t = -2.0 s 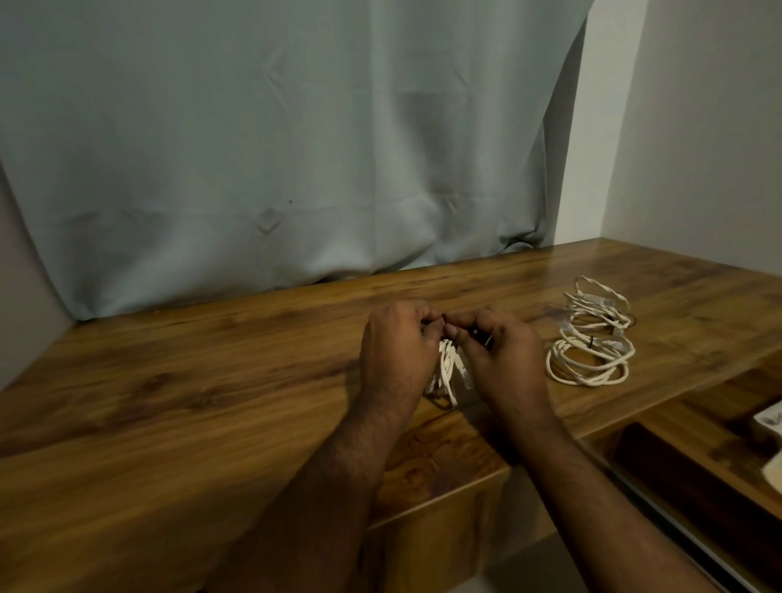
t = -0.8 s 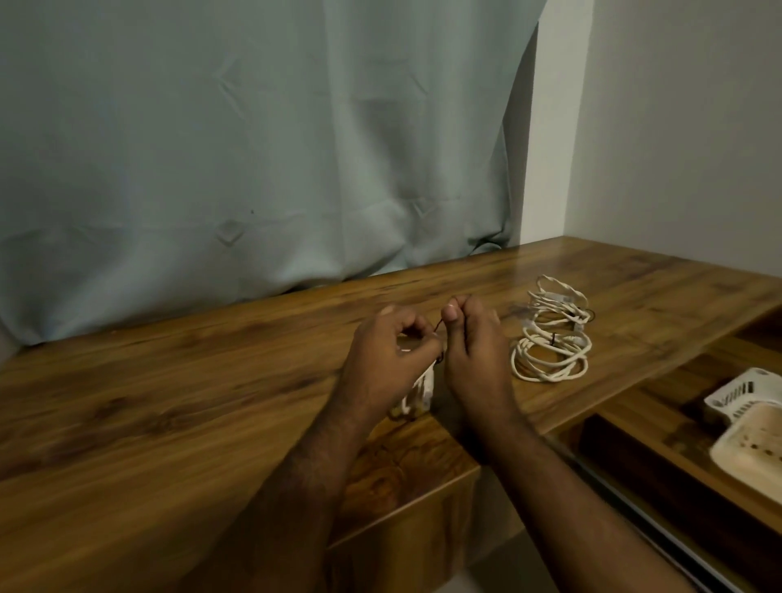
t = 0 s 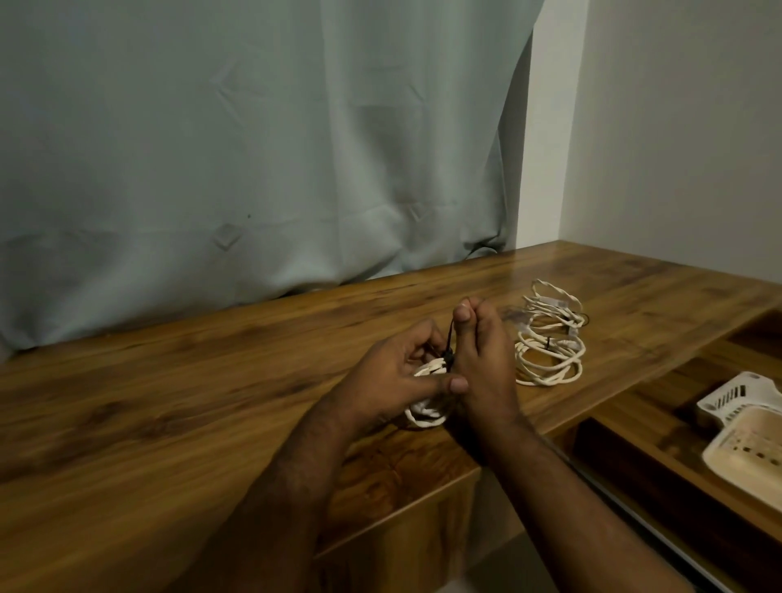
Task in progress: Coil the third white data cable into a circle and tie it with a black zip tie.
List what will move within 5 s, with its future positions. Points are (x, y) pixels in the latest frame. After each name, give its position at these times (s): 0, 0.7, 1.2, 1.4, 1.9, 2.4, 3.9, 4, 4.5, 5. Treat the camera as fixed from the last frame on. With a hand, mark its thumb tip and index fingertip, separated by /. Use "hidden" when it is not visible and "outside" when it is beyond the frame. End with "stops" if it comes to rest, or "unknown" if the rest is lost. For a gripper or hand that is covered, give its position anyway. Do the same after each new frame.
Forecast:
coiled white data cable: (428, 394) (411, 389) (410, 384) (416, 387) (425, 381) (417, 377) (426, 375) (420, 374) (415, 362) (430, 375)
black zip tie: (450, 346) (431, 336) (432, 341) (438, 343) (446, 348) (430, 344) (434, 351) (428, 351) (422, 339) (438, 344)
left hand: (470, 385)/(446, 361) (427, 350)/(415, 359) (437, 353)/(426, 358) (443, 356)/(430, 362) (451, 367)/(444, 360) (434, 357)/(441, 347) (437, 366)/(443, 342) (431, 368)/(438, 342) (429, 353)/(427, 323) (442, 361)/(452, 332)
right hand: (462, 300)/(453, 316) (445, 304)/(435, 316) (431, 316)/(436, 333) (440, 314)/(447, 330) (457, 305)/(460, 322) (442, 307)/(444, 325) (448, 331)/(452, 320) (442, 329)/(446, 319) (441, 314)/(444, 301) (455, 311)/(459, 307)

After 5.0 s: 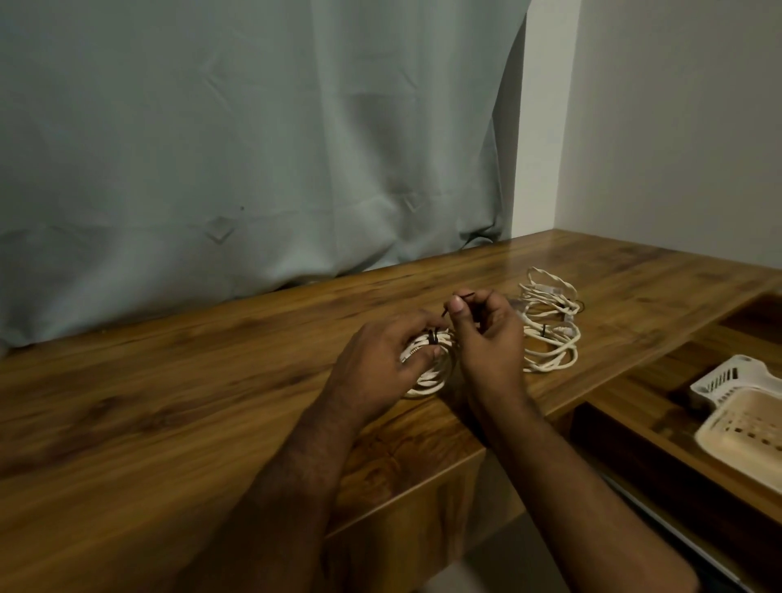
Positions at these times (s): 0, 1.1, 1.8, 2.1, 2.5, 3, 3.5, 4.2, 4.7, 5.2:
coiled white data cable: (428, 363) (388, 348) (372, 367) (370, 368) (367, 370) (359, 366) (358, 367) (358, 361) (362, 368) (380, 381)
black zip tie: (435, 333) (404, 321) (390, 343) (386, 344) (379, 343) (375, 345) (373, 348) (371, 337) (376, 344) (393, 350)
left hand: (439, 349)/(449, 320) (408, 329)/(413, 302) (390, 359)/(401, 328) (384, 358)/(400, 332) (383, 365)/(386, 332) (376, 369)/(382, 331) (372, 371)/(380, 334) (374, 356)/(381, 324) (380, 363)/(389, 330) (390, 374)/(403, 340)
right hand: (452, 300)/(456, 295) (417, 316)/(412, 303) (399, 338)/(393, 323) (392, 344)/(387, 337) (394, 340)/(396, 344) (395, 361)/(394, 353) (392, 364)/(390, 349) (384, 345)/(392, 346) (393, 332)/(395, 329) (415, 317)/(418, 315)

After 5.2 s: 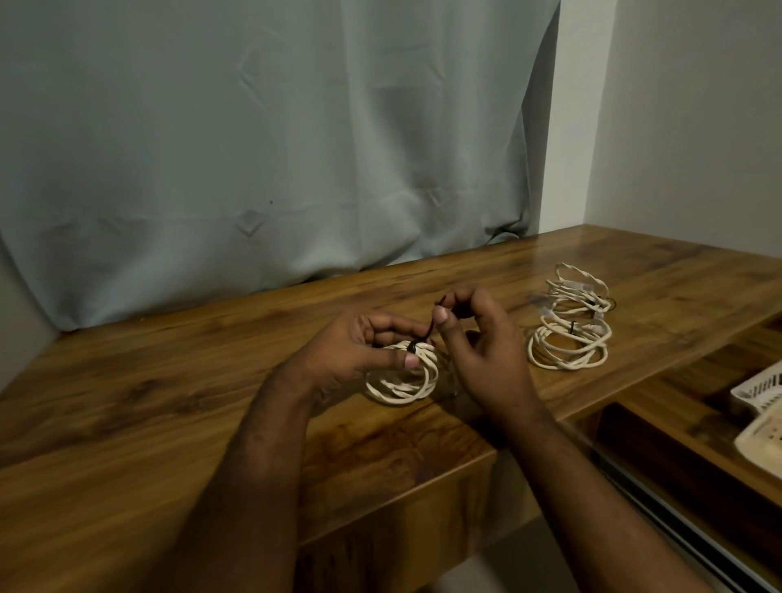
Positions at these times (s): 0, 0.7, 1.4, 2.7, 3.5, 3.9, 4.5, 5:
coiled white data cable: (403, 373) (403, 360) (387, 349) (392, 354) (393, 361) (392, 361) (398, 353) (439, 336)
black zip tie: (417, 342) (411, 330) (404, 329) (408, 332) (404, 342) (407, 342) (412, 322) (436, 310)
left hand: (414, 367)/(427, 333) (416, 350)/(425, 309) (403, 352)/(410, 314) (409, 353)/(414, 318) (404, 363)/(416, 325) (407, 365)/(418, 327) (416, 344)/(414, 312) (422, 315)/(414, 302)
right hand: (440, 310)/(442, 308) (428, 328)/(428, 320) (417, 340)/(414, 341) (412, 343)/(418, 336) (414, 348)/(421, 346) (417, 349)/(423, 345) (413, 332)/(425, 301) (441, 321)/(448, 321)

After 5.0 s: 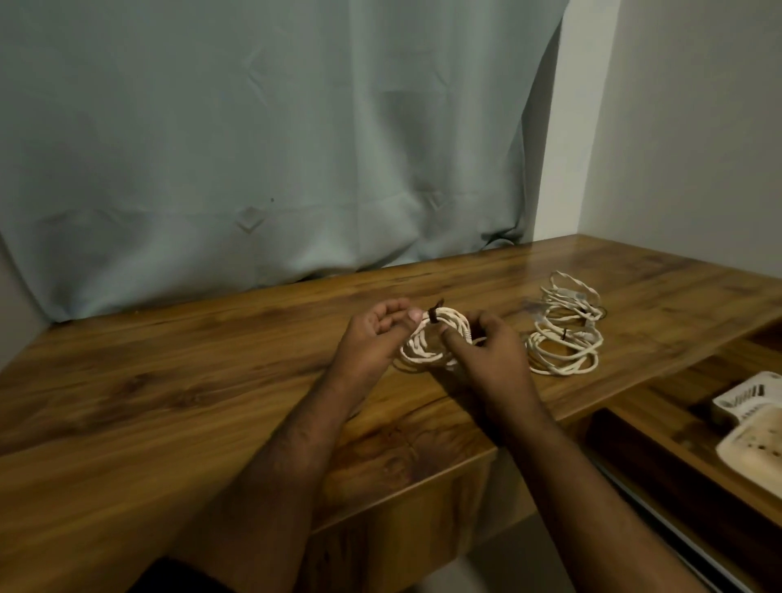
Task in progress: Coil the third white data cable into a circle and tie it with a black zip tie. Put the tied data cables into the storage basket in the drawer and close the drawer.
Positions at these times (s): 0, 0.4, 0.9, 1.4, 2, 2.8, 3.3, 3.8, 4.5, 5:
coiled white data cable: (435, 339) (476, 325) (480, 329) (470, 331) (539, 332) outside outside stops
coiled white data cable: (565, 348) (565, 348) (565, 348) (546, 344) (653, 353) outside outside stops
black zip tie: (434, 313) (502, 320) (500, 336) (484, 331) (556, 328) outside outside stops
left hand: (420, 317)/(412, 304) (481, 356)/(447, 302) (485, 359)/(476, 311) (479, 342)/(472, 321) (555, 373)/(565, 338) outside outside (691, 381)/(675, 349) (548, 324)/(547, 269) (566, 322)/(576, 298)
right hand: (439, 324)/(446, 324) (490, 313)/(499, 323) (514, 349)/(524, 327) (560, 361)/(556, 352) (699, 402)/(675, 360) outside outside (735, 429)/(715, 387) (576, 330)/(621, 268) (579, 325)/(571, 322)

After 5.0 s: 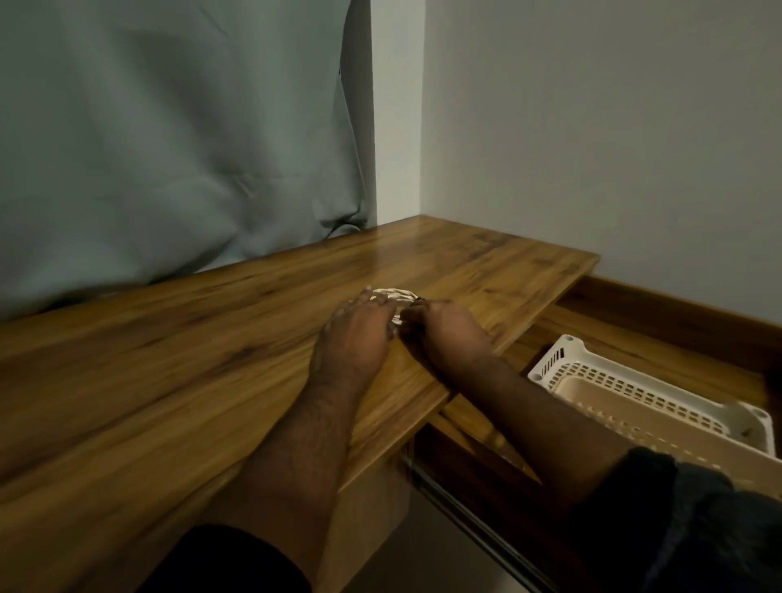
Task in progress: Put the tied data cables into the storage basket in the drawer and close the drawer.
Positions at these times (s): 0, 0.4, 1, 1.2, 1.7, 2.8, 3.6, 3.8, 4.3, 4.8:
coiled white data cable: (396, 306) (501, 303) (679, 381) (687, 406) (779, 442) (779, 442) hidden hidden hidden hidden
wooden drawer: (605, 410) (605, 410) (605, 410) (605, 410) (605, 410) (586, 405) (525, 365) (527, 365) (522, 371) (522, 371)
left hand: (392, 323)/(401, 294) (466, 334)/(444, 276) (684, 366)/(653, 302) (683, 396)/(649, 334) (766, 458)/(703, 382) (644, 531)/(521, 394) (450, 425)/(418, 397) (445, 427)/(419, 401) (406, 391)/(354, 371) (370, 321)/(330, 309)
right hand: (403, 326)/(398, 322) (511, 329)/(509, 327) (696, 399)/(688, 394) (710, 430)/(696, 425) outside (606, 436)/(573, 371) (483, 351)/(456, 348) (482, 349)/(459, 347) (408, 355)/(412, 335) (447, 293)/(461, 290)

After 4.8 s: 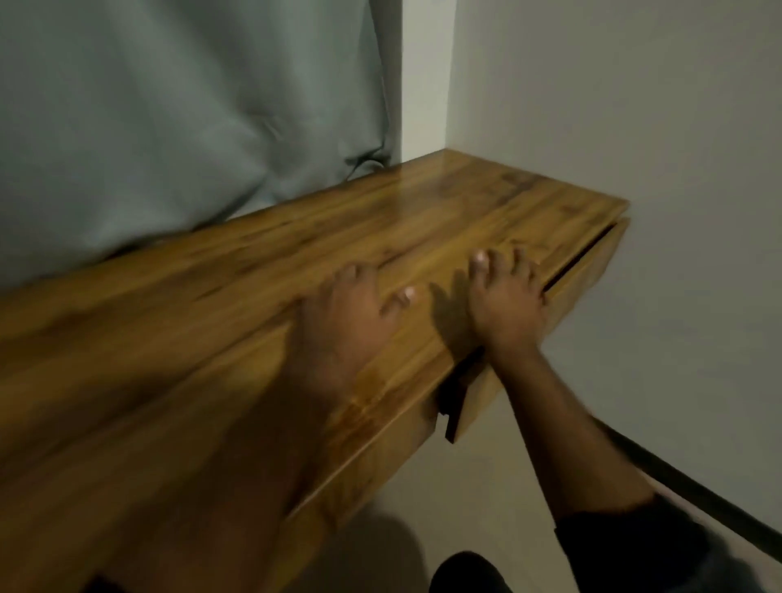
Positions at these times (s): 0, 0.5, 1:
wooden drawer: (541, 320) (573, 286) (557, 285)
left hand: (414, 288)/(374, 271) (510, 372)/(470, 296) (474, 359)/(467, 305)
right hand: (480, 257)/(491, 250) (512, 337)/(511, 288) (517, 315)/(507, 295)

